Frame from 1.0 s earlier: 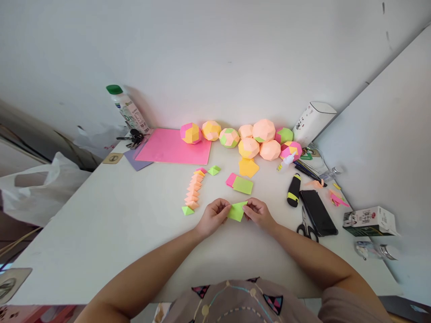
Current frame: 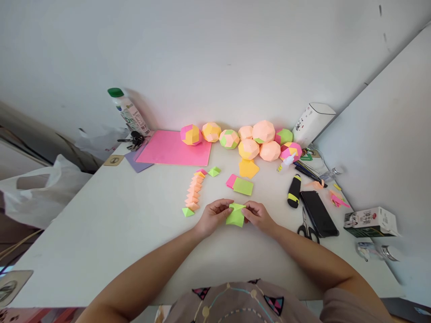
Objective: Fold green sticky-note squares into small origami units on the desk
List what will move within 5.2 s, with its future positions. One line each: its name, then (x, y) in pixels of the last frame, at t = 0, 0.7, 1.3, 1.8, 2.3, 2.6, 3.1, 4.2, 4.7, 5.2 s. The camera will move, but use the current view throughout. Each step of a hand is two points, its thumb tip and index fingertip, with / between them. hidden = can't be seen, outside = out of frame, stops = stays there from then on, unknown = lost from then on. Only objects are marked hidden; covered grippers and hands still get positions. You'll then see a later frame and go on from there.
green sticky-note origami piece: (236, 214) (237, 215) (235, 216) (235, 216) (234, 217) (233, 218) (232, 215) (230, 202) stops
left hand: (232, 209)/(233, 202) (234, 213)/(237, 205) (235, 214)/(236, 207) (236, 216)/(237, 207) (235, 215)/(236, 208) (236, 215)/(236, 207) (235, 212)/(234, 205) (230, 197)/(233, 199) (231, 201)/(235, 198) (230, 201)/(236, 200)
right hand: (242, 210)/(243, 214) (241, 211)/(242, 217) (239, 215)/(244, 220) (240, 214)/(238, 209) (239, 215)/(238, 214) (238, 214)/(237, 214) (237, 218)/(234, 213) (230, 200)/(230, 194) (235, 200)/(231, 197) (234, 202)/(232, 196)

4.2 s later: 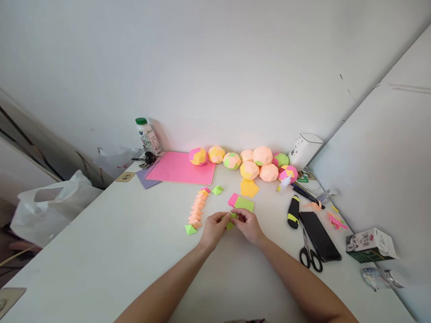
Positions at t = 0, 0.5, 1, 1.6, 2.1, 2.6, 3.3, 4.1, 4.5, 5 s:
green sticky-note origami piece: (231, 221) (231, 222) (231, 224) (232, 225) (233, 226) (232, 226) (232, 227) (230, 228) (232, 231) (235, 230)
left hand: (231, 215)/(233, 218) (232, 219)/(236, 217) (231, 219)/(236, 218) (232, 220)/(237, 221) (232, 220)/(237, 220) (232, 220)/(236, 220) (232, 221)/(237, 222) (232, 219)/(230, 225) (233, 221)/(229, 229) (235, 223)/(227, 231)
right hand: (231, 219)/(230, 213) (235, 219)/(232, 215) (235, 220)/(233, 215) (235, 221)/(235, 220) (236, 220)/(238, 217) (234, 221)/(236, 223) (234, 221)/(239, 221) (233, 223)/(235, 228) (235, 225)/(239, 229) (236, 226)/(241, 228)

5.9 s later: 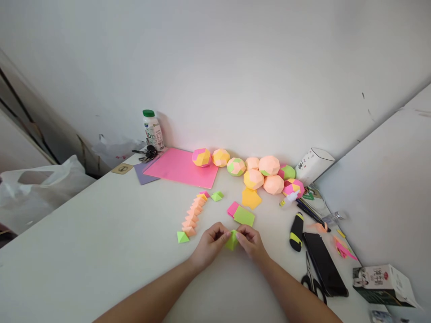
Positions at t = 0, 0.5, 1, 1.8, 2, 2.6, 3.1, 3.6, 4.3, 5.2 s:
green sticky-note origami piece: (232, 240) (231, 232) (230, 237) (229, 236) (228, 237) stops
left hand: (231, 231)/(226, 239) (230, 230)/(224, 239) (231, 233)/(229, 230) (232, 234)/(231, 228) (232, 234)/(231, 228) (232, 235)/(232, 229) (232, 235)/(231, 226) (231, 233)/(226, 229) (231, 234)/(231, 237) (232, 235)/(230, 239)
right hand: (236, 234)/(239, 239) (235, 233)/(233, 226) (235, 232)/(234, 229) (234, 233)/(233, 232) (234, 234)/(233, 233) (234, 234)/(232, 232) (234, 233)/(230, 229) (231, 238)/(227, 230) (232, 236)/(229, 235) (232, 236)/(232, 242)

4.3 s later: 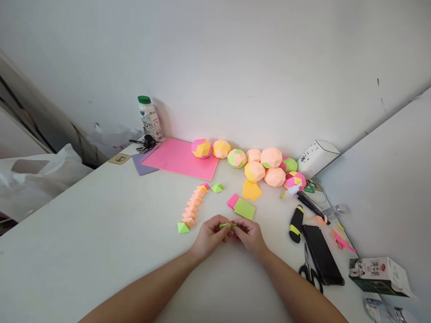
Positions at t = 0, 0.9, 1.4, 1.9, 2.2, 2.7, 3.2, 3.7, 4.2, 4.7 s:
left hand: (232, 225)/(231, 228) (233, 226)/(231, 230) (233, 226)/(226, 231) (232, 225)/(224, 234) (228, 221)/(217, 238) (227, 218)/(224, 231) (227, 218)/(224, 230) (229, 219)/(225, 229) (229, 218)/(226, 232) (232, 221)/(226, 232)
right hand: (232, 227)/(230, 226) (232, 228)/(232, 233) (232, 229)/(233, 235) (233, 231)/(235, 237) (235, 228)/(236, 235) (233, 231)/(229, 224) (233, 231)/(232, 223) (236, 232)/(230, 230) (236, 236)/(225, 233) (235, 236)/(224, 233)

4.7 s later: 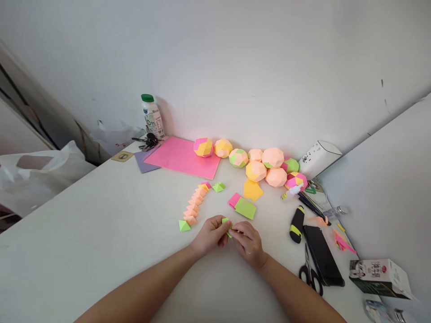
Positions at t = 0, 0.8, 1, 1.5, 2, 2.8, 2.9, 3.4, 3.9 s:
left hand: (234, 220)/(227, 231) (232, 227)/(236, 234) (232, 228)/(237, 236) (229, 231)/(233, 214) (232, 233)/(237, 222) (230, 232)/(235, 235) (233, 231)/(231, 236) (234, 226)/(231, 233) (232, 221)/(227, 231)
right hand: (237, 235)/(226, 232) (235, 226)/(233, 228) (234, 227)/(233, 228) (234, 227)/(232, 226) (236, 224)/(236, 228) (238, 222)/(238, 227) (237, 223)/(237, 228) (234, 229)/(234, 228) (236, 227)/(240, 232)

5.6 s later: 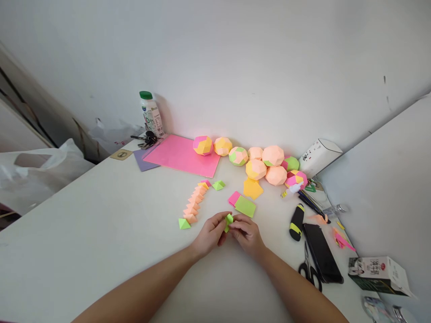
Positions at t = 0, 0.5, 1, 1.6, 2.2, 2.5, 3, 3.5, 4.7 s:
left hand: (230, 218)/(233, 214) (230, 221)/(235, 217) (232, 226)/(235, 216) (230, 224)/(234, 216) (229, 224)/(235, 217) (228, 220)/(234, 213) (235, 226)/(238, 217) (233, 229)/(237, 216) (234, 230)/(227, 234)
right hand: (232, 228)/(227, 228) (234, 226)/(230, 228) (234, 225)/(233, 223) (233, 227)/(232, 231) (234, 226)/(236, 231) (235, 225)/(232, 225) (234, 224)/(239, 232) stops

